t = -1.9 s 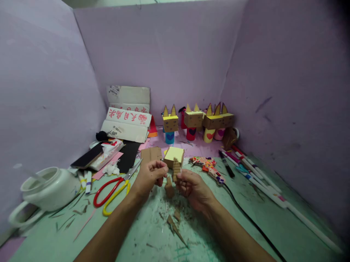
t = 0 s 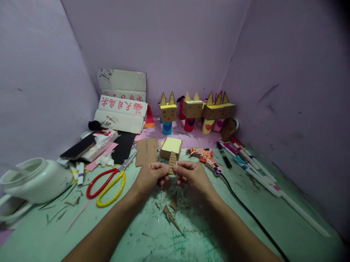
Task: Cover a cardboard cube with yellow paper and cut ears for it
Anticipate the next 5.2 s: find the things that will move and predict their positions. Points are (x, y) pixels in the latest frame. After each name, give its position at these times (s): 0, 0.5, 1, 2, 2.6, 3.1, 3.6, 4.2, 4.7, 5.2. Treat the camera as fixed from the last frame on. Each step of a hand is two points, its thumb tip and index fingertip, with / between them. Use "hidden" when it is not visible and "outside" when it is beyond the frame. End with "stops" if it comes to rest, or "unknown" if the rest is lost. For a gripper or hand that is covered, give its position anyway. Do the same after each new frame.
brown corrugated cardboard ear: (172, 164) (173, 164) (171, 164) (172, 164) (177, 169) (177, 171) (168, 177) (172, 172) (171, 164) (172, 164)
left hand: (173, 167)/(169, 175) (174, 169)/(170, 176) (170, 170)/(165, 175) (171, 172)/(167, 177) (173, 176)/(169, 183) (173, 179)/(167, 188) (166, 181)/(167, 179) (166, 173)/(166, 166) (168, 171)/(167, 172) (169, 171)/(167, 174)
right hand: (171, 167)/(173, 170) (172, 165)/(174, 165) (173, 167)/(173, 169) (172, 171)/(174, 170) (175, 168)/(173, 168) (176, 172)/(174, 173) (169, 183)/(165, 186) (170, 175)/(172, 159) (170, 167)/(171, 167) (170, 165)/(174, 168)

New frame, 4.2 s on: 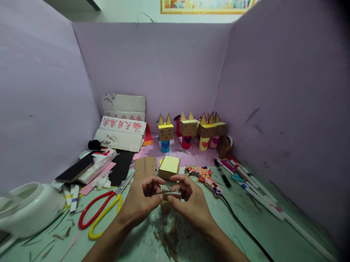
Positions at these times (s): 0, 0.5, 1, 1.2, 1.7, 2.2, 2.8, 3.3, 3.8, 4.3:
scissors with red and yellow handles: (108, 206) (108, 206) (108, 206) (108, 206) (108, 206) (115, 196) (103, 187) (158, 191) (175, 197) (173, 197)
brown corrugated cardboard ear: (171, 194) (170, 186) (171, 186) (171, 186) (172, 185) (180, 181) (181, 178) (187, 176) (193, 174) (191, 176)
left hand: (165, 196)/(165, 188) (167, 193)/(166, 194) (168, 193)/(166, 197) (167, 193)/(167, 197) (170, 191)/(166, 189) (117, 195)/(121, 191) (100, 192)/(97, 182) (160, 189)/(162, 172) (174, 203)/(176, 182) (170, 205)/(176, 184)
right hand: (169, 198)/(171, 180) (169, 189)/(169, 189) (169, 188)/(173, 191) (169, 190)/(169, 191) (170, 188)/(173, 190) (181, 180)/(184, 182) (185, 177)/(186, 177) unknown

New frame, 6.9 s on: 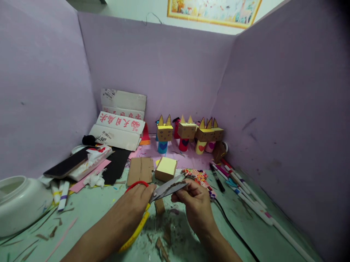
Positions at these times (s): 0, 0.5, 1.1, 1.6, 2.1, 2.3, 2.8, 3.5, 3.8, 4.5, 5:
scissors with red and yellow handles: (150, 200) (150, 203) (132, 186) (104, 186) (99, 194) (93, 200) stops
brown corrugated cardboard ear: (179, 186) (179, 186) (176, 183) (175, 182) (172, 181) (166, 191) (153, 195) (166, 186) (164, 189) (160, 196) (160, 194)
left hand: (143, 203)/(157, 192) (143, 204)/(155, 200) (127, 193)/(135, 188) (103, 190)/(102, 189) (99, 185)/(102, 175) (146, 189)/(148, 179) (143, 190)/(141, 193) (164, 193)/(160, 206) (163, 196)/(158, 203) (162, 195)/(158, 195) (165, 195)/(159, 199)
right hand: (175, 188)/(176, 189) (174, 188)/(177, 191) (178, 182)/(180, 186) (178, 182)/(180, 183) (175, 185)/(176, 187) (170, 188)/(169, 188) (169, 183)/(163, 187) (161, 193)/(164, 198) (159, 196)/(160, 200) (156, 207)/(156, 211) (155, 204)/(159, 209)

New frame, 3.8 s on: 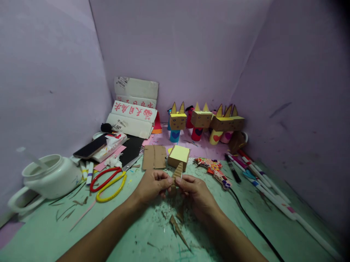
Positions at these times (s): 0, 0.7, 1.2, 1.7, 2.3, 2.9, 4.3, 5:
scissors with red and yellow handles: (113, 179) (113, 179) (113, 179) (113, 179) (113, 179) (113, 179) (119, 174) (165, 186)
brown corrugated cardboard ear: (178, 173) (174, 180) (174, 177) (171, 180) (175, 184) (178, 183) (178, 180) (183, 177)
left hand: (177, 179)/(172, 186) (176, 179)/(172, 179) (179, 179)/(173, 182) (176, 177)/(170, 180) (179, 183)/(173, 185) (178, 189)/(174, 193) (110, 185)/(119, 172) (162, 186)/(168, 173)
right hand: (173, 179)/(174, 183) (170, 189)/(170, 192) (170, 186)/(173, 191) (173, 181)/(172, 183) (178, 179)/(178, 176) (179, 180)/(178, 176) (181, 176)/(184, 177) (186, 173)/(187, 174)

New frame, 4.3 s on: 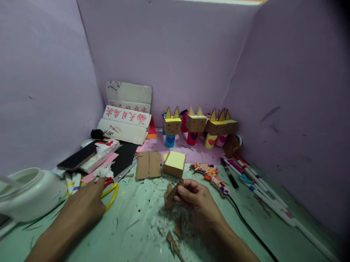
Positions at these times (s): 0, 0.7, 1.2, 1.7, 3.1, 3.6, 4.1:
scissors with red and yellow handles: (109, 187) (159, 201) (162, 205) (163, 206) (136, 184) (131, 180) (109, 183)
left hand: (99, 200)/(110, 184) (156, 199)/(164, 184) (153, 214)/(165, 186) (153, 217)/(166, 191) (144, 183)/(146, 180) (129, 182)/(129, 177) (112, 182)/(110, 179)

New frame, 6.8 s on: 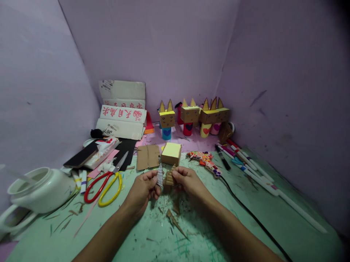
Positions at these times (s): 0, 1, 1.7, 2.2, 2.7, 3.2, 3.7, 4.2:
brown corrugated cardboard ear: (171, 177) (174, 169) (191, 160) (195, 159) (187, 161) (175, 167) (164, 169) (164, 172)
white-backed cardboard ear: (160, 177) (156, 174) (143, 162) stops
cardboard cube with yellow paper: (171, 154) (171, 154) (171, 154) (171, 154) (171, 154) (171, 154) (171, 154) (167, 144)
left hand: (164, 177)/(163, 176) (158, 173)/(157, 178) (150, 170)/(142, 164) (186, 225)/(191, 203) (148, 205)/(148, 198) (176, 173)/(174, 180) (169, 172)/(166, 183) (168, 177)/(166, 187)
right hand: (167, 172)/(171, 178) (170, 169)/(171, 169) (188, 154)/(188, 162) (190, 154)/(190, 162) (184, 157)/(180, 165) (177, 162)/(171, 173) (177, 164)/(181, 154) (165, 153)/(167, 134)

